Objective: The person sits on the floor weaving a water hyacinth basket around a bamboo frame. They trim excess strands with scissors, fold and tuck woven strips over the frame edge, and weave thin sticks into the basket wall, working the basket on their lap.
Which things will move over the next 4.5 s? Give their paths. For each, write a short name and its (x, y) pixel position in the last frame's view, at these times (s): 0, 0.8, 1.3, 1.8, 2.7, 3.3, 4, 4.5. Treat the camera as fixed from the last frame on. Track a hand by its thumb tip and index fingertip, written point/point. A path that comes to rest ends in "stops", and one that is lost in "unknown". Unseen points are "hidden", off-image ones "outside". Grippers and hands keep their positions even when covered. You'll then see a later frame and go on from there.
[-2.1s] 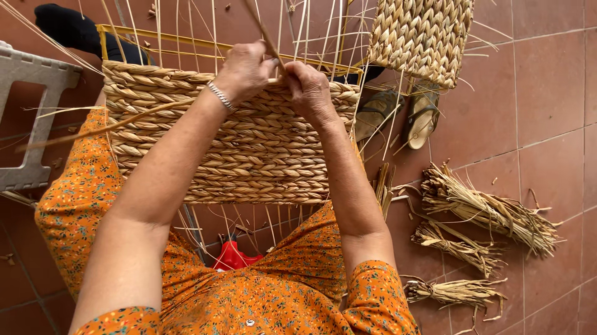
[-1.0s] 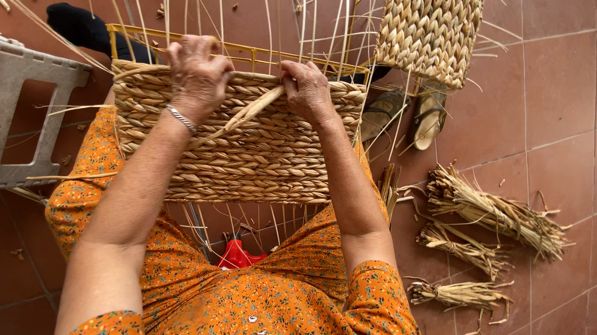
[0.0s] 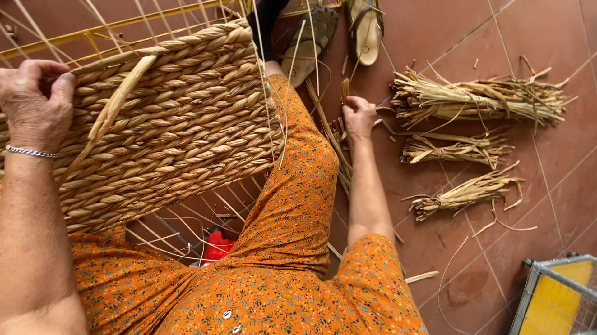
woven water hyacinth basket with yellow frame: (145, 119) (112, 127) (133, 114) (131, 109) (144, 111) (134, 108) (136, 106) (147, 108)
long thick water hyacinth strand: (347, 102) outside outside outside outside outside (1, 206) (13, 208)
water hyacinth strand with thin tapered tail: (96, 133) (96, 133) (104, 131) (73, 183) (79, 164) outside (26, 15) outside
short water hyacinth strand: hidden outside (36, 42) outside outside outside (33, 133) (22, 124)
left hand: (65, 76)/(60, 76) outside outside (132, 20)/(128, 24) (135, 88)/(124, 83) (112, 19)/(108, 18) (126, 41)/(128, 43) (86, 50)/(85, 61)
right hand: (344, 100)/(346, 89) (206, 69)/(204, 64) (166, 23)/(159, 11) (157, 32)/(154, 26) (143, 17)/(131, 9) (140, 21)/(141, 21) (139, 26)/(135, 20) (136, 21)/(143, 25)

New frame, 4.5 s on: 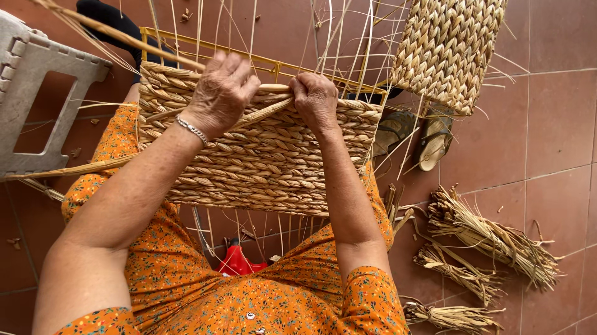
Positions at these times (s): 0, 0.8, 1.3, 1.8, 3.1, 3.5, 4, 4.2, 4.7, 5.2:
long thick water hyacinth strand: (121, 163) (151, 97) (243, 15) (256, 17) (243, 26) (153, 103) (226, 123) (156, 149) (447, 86) (429, 120)
water hyacinth strand with thin tapered tail: (149, 48) (146, 49) (161, 46) (149, 54) (128, 56) (127, 61) (141, 77) (144, 78) (147, 104) (151, 117)
short water hyacinth strand: (182, 112) (189, 105) (194, 101) (184, 124) (257, 99) hidden hidden hidden (269, 95) (259, 105)
left hand: (250, 81)/(243, 87) (254, 87)/(249, 86) (273, 87)/(271, 87) (272, 83)/(268, 82) (276, 79)/(280, 81) (268, 71)/(265, 77) (257, 62)/(252, 50) (268, 70)/(259, 64) (259, 66)/(256, 76) (252, 77)/(253, 82)
right hand: (292, 80)/(294, 83) (290, 98)/(285, 85) (292, 76)/(294, 69) (284, 82)/(284, 70) (306, 58)/(311, 54) (285, 67)/(288, 70) (284, 62)/(284, 59) (286, 62)/(292, 58) (315, 71)/(316, 67) (296, 78)/(294, 70)

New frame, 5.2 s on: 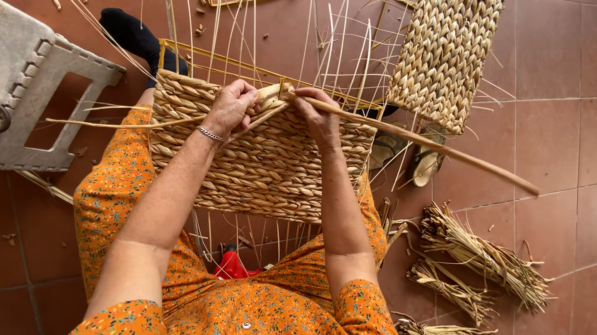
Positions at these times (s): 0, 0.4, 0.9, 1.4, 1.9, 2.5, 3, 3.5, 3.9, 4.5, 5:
woven water hyacinth basket with yellow frame: (261, 143) (268, 147) (268, 146) (269, 143) (271, 142) (271, 142) (273, 151) (273, 149) stops
long thick water hyacinth strand: (420, 140) (392, 143) (391, 105) (316, 72) (354, 68) (324, 80) (334, 89) (262, 110) (233, 114) (182, 127) (132, 104)
water hyacinth strand with thin tapered tail: (159, 125) (172, 128) (176, 134) (168, 128) (172, 127) (169, 136) (165, 145) hidden hidden hidden hidden
short water hyacinth strand: (261, 118) (259, 130) (251, 133) hidden hidden hidden hidden hidden hidden hidden hidden
left hand: (256, 92)/(257, 98) (256, 103)/(252, 108) (239, 117)/(242, 116) (244, 113)/(247, 114) (241, 114)/(236, 107) (223, 130)/(221, 130) (231, 140)/(219, 141) (193, 125)/(191, 118) (187, 126)/(192, 127) (124, 122)/(119, 125) (196, 138)/(189, 131)
right hand: (297, 95)/(296, 88) (306, 90)/(310, 87) (317, 89)/(319, 86) (298, 77)/(303, 77) (295, 74)/(296, 70) (303, 75)/(303, 76) (304, 84)/(308, 81) (308, 88)/(312, 88) (316, 88)/(324, 80) (302, 97)/(301, 94) (289, 114)/(284, 101)

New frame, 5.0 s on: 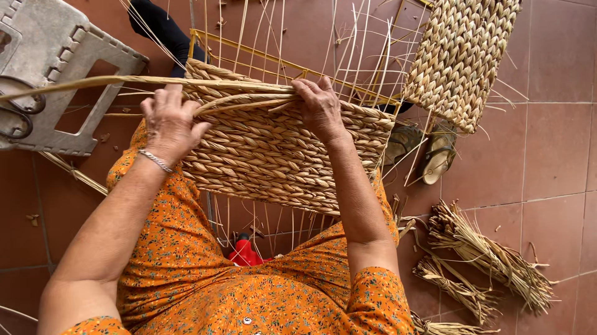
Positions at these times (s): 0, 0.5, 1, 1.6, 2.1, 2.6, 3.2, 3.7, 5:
long thick water hyacinth strand: (140, 81) (109, 84) (128, 98) (132, 142) (135, 140) (153, 134) (235, 16) (223, 2) (159, 70)
left hand: (203, 119)/(195, 112) (198, 41)/(199, 30) (294, 81)/(281, 80) (295, 96)/(296, 94) (270, 79)/(264, 78) (257, 115)/(251, 99) (279, 72)/(276, 73) (271, 58)/(277, 69) (247, 101)/(240, 95)
right hand: (297, 99)/(293, 85) (288, 95)/(292, 86) (299, 86)/(300, 82) (289, 81)/(293, 80) (289, 81)/(291, 84) (288, 70)/(287, 64) (290, 81)/(289, 81) (286, 74)/(285, 72) (272, 73)/(268, 67)

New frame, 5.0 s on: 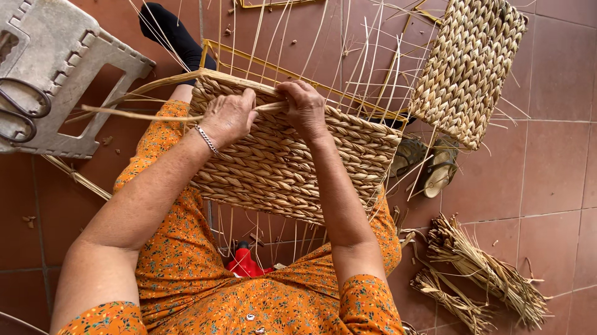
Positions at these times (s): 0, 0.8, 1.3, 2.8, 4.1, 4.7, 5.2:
woven water hyacinth basket with yellow frame: (289, 147) (290, 145) (290, 146) (280, 176) (295, 182) stops
long thick water hyacinth strand: (168, 81) (177, 94) (166, 114) (177, 179) (169, 154) (80, 123) (183, 55)
left hand: (254, 113)/(247, 107) (279, 77)/(273, 80) (269, 95)/(268, 84) (190, 115)/(177, 116) (161, 174)/(137, 166) (112, 152)/(101, 153) (235, 142)/(241, 138)
right hand: (281, 87)/(277, 81) (287, 90)/(289, 87) (277, 90)/(277, 89) (377, 190)/(391, 178) (274, 144)/(276, 137) (275, 144)/(269, 132) (274, 142)/(275, 135)

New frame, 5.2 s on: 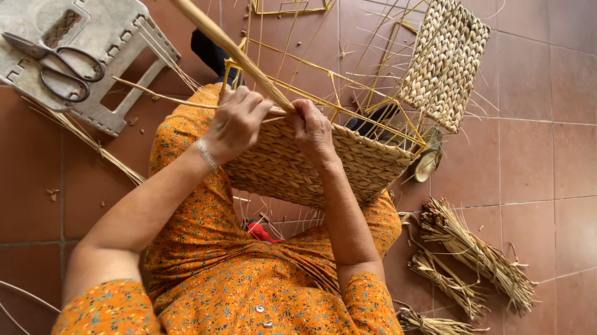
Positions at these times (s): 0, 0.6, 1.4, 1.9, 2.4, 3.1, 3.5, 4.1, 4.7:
long thick water hyacinth strand: (219, 39) (192, 43) (119, 114) (117, 114) (120, 111) (118, 112) (157, 81) (157, 38) (149, 70)
left hand: (261, 108)/(267, 104) (262, 108)/(276, 91) (261, 117)/(259, 122) (250, 108)/(247, 107) (275, 128)/(278, 107) (277, 118)/(276, 113) (253, 94)/(259, 91) (289, 98)/(282, 96) (263, 119)/(269, 101)
right hand: (291, 112)/(292, 106) (287, 111)/(287, 104) (284, 109)/(284, 103) (279, 111)/(281, 106) (281, 117)/(279, 109) (280, 117)/(278, 111) (284, 117)/(284, 104) (294, 107)/(293, 104) (285, 107)/(285, 105)

